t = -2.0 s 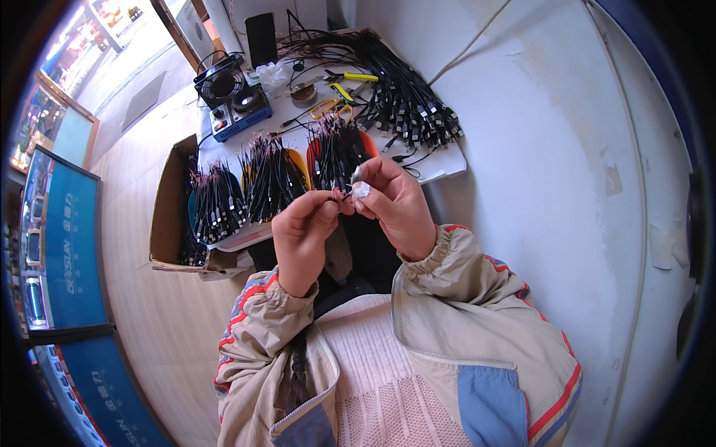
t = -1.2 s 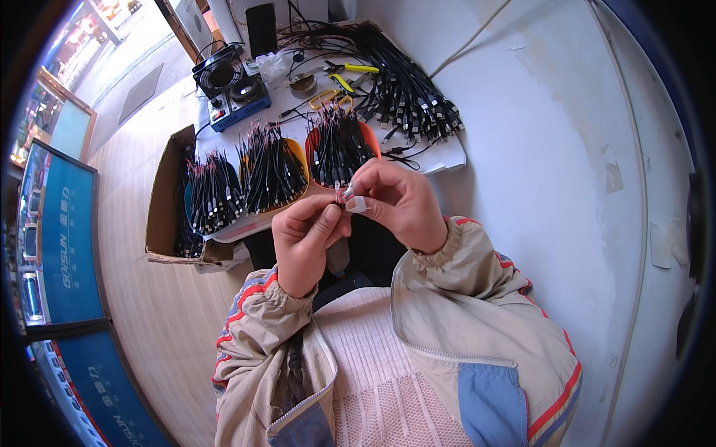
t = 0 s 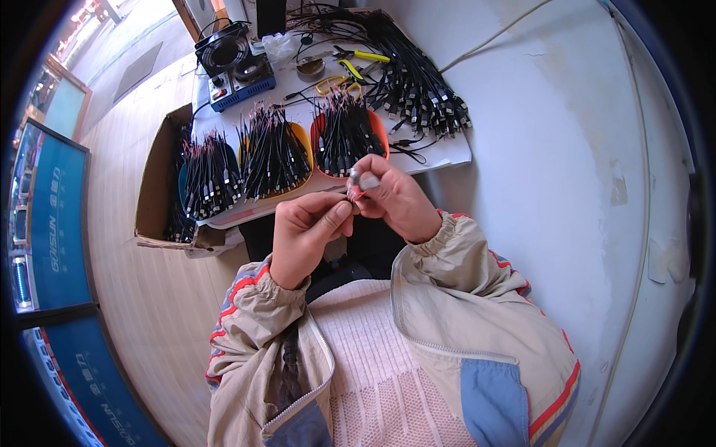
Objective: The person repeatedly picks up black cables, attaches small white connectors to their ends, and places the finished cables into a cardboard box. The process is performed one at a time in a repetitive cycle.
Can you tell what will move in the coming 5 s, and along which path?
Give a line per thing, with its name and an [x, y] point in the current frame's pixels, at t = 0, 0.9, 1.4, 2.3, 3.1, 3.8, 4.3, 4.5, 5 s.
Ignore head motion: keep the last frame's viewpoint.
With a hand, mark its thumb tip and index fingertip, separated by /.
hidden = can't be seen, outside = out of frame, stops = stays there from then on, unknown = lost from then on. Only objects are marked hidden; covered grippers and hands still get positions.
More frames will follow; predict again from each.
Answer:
bunch of black cables: [351, 206] [345, 230] [345, 218] [347, 225] [336, 238] [338, 245] [339, 236] stops
left hand: [347, 208]/[355, 207] [342, 233]/[348, 240] [339, 227]/[341, 214] [345, 234]/[349, 228] [330, 238]/[333, 234] [330, 247]/[341, 239] [335, 235]/[340, 231] [332, 240]/[340, 235] [334, 240]/[339, 238]
right hand: [360, 184]/[354, 183] [364, 231]/[360, 216] [364, 219]/[362, 207] [364, 228]/[362, 213] [355, 239]/[347, 226] [359, 249]/[352, 234] [358, 226]/[352, 214] [361, 240]/[355, 224] [359, 234]/[352, 234]

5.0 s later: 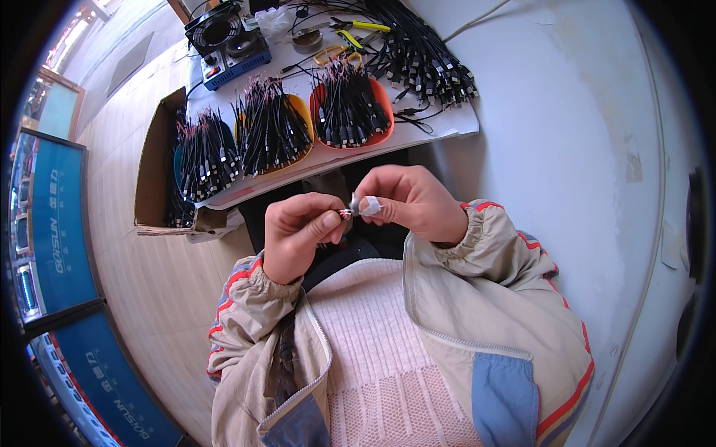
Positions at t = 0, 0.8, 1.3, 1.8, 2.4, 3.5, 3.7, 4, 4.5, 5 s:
bunch of black cables: [343, 213] [348, 220] [347, 206] [273, 22] [306, 39] [229, 53] [226, 56] [233, 52] [228, 52] [92, 211]
left hand: [338, 214]/[344, 212] [344, 225]/[349, 216] [343, 213]/[343, 203] [292, 19]/[296, 12] [302, 42]/[301, 43] [224, 50]/[224, 47] [225, 54]/[226, 51] [227, 54]/[230, 50] [227, 49]/[228, 43] [50, 210]/[45, 194]
right hand: [365, 207]/[357, 206] [368, 221]/[362, 204] [361, 208]/[359, 190] [337, 223]/[333, 223] [340, 228]/[331, 228] [334, 228]/[328, 228] [334, 227]/[328, 228] [335, 227]/[328, 228] [336, 225]/[329, 225] [333, 222]/[331, 221]

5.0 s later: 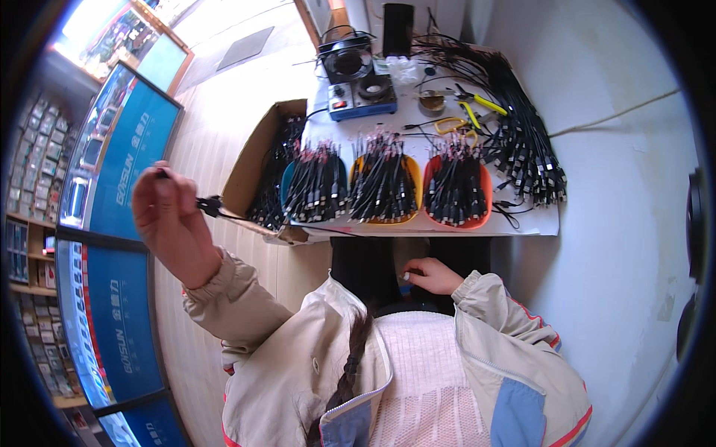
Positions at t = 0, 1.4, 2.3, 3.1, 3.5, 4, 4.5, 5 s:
bunch of black cables: [208, 206] [253, 116] hidden hidden hidden hidden hidden hidden
short black cable with silver plug: hidden hidden hidden [288, 180] [296, 174] [284, 167] [266, 148] [341, 243]
left hand: [160, 185]/[157, 167] [246, 111]/[227, 106] [311, 172]/[300, 175] [289, 158]/[285, 158] [295, 153]/[293, 153] [282, 144]/[281, 142] [249, 137]/[252, 134] [346, 220]/[355, 222]
right hand: [407, 278]/[405, 275] [401, 279]/[402, 277] [406, 281]/[404, 275] [404, 279]/[403, 275] [404, 280]/[402, 276] [405, 280]/[403, 276] [407, 279]/[404, 274] [414, 262]/[407, 258]

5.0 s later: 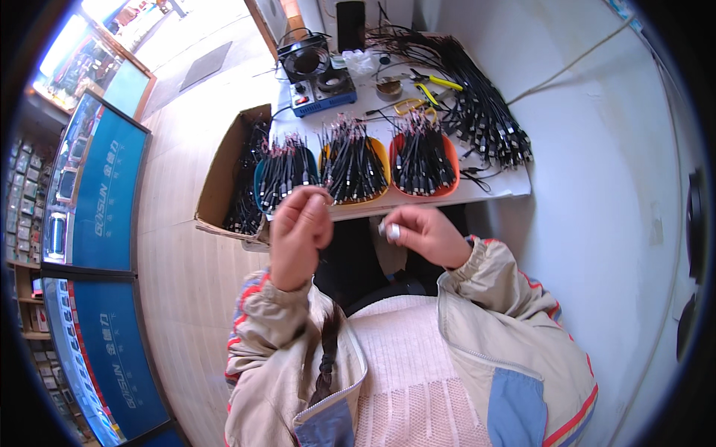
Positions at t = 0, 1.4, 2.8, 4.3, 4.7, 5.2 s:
short black cable with silver plug: [318, 221] [359, 226] [336, 210] [410, 207] [414, 208] [413, 215]
short black cable: hidden hidden [372, 141] [413, 206] [416, 207] [415, 214]
left hand: [320, 197]/[328, 199] [355, 230]/[359, 226] [330, 208]/[335, 204] [409, 208]/[412, 207] stops
right hand: [392, 233]/[384, 231] [367, 215]/[361, 211] [378, 131]/[376, 133] [421, 205]/[421, 195] [425, 203]/[423, 196] [431, 204]/[423, 198]

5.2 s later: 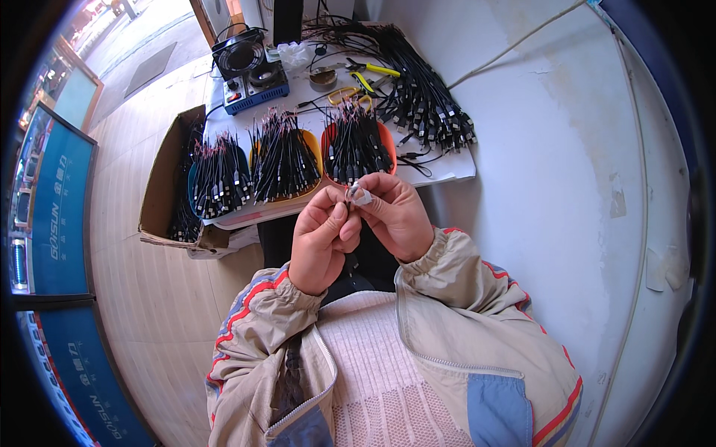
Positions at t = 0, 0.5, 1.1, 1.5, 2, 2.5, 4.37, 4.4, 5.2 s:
short black cable with silver plug: [346, 206] [345, 213] [355, 200] [344, 187] [346, 173] [363, 181] [393, 181] [396, 178] [355, 217]
short black cable: [348, 205] [347, 213] [357, 200] [346, 188] [347, 173] [364, 181] [393, 181] [396, 178] [356, 217]
short black cable: hidden hidden hidden [372, 144] [357, 179] [366, 180] [394, 183] [397, 180] [357, 217]
long black USB cable: hidden hidden hidden hidden hidden hidden [401, 175] [399, 181] [355, 194]
left hand: [340, 203]/[345, 203] [340, 206]/[345, 207] [351, 204]/[359, 198] [340, 190]/[348, 187] [340, 161]/[352, 156] [358, 183]/[369, 178] [394, 162]/[405, 167] [400, 155]/[411, 160] [350, 223]/[362, 225]
right hand: [364, 193]/[356, 187] [359, 199]/[348, 194] [365, 183]/[355, 183] [377, 138]/[382, 143] [362, 196]/[372, 191] [380, 176]/[379, 166] [409, 207]/[419, 204] [398, 233]/[410, 226] [367, 161]/[355, 155]

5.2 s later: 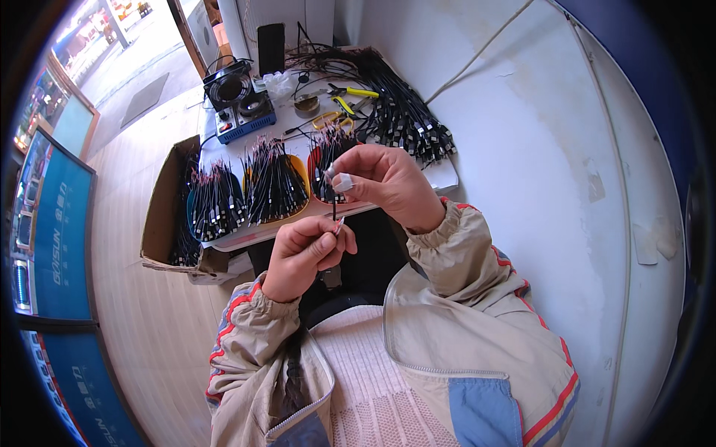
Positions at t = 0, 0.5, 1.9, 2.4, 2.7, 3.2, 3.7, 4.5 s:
short black cable with silver plug: [337, 229] [336, 199] [359, 286] [348, 271] [342, 257] [343, 257] [343, 257] [345, 274]
short black cable: [338, 229] [337, 199] [360, 286] [349, 271] [343, 256] [343, 257] [343, 257] [346, 273]
short black cable: [339, 229] [338, 199] [360, 286] [349, 271] [343, 256] [343, 257] [343, 257] [346, 273]
long black USB cable: [335, 208] [338, 198] [360, 286] [349, 271] [343, 256] [343, 257] [343, 257] [346, 273]
left hand: [333, 235]/[344, 236] [332, 204]/[346, 203] [354, 289]/[365, 280] [345, 277]/[354, 268] [339, 260]/[348, 259] [340, 257]/[349, 256] [343, 260]/[351, 264] [343, 276]/[348, 279]
right hand: [343, 177]/[333, 173] [350, 193]/[344, 188] [373, 276]/[358, 272] [355, 259]/[344, 254] [345, 244]/[331, 234] [343, 250]/[337, 230] [340, 248]/[352, 248] [358, 273]/[355, 263]

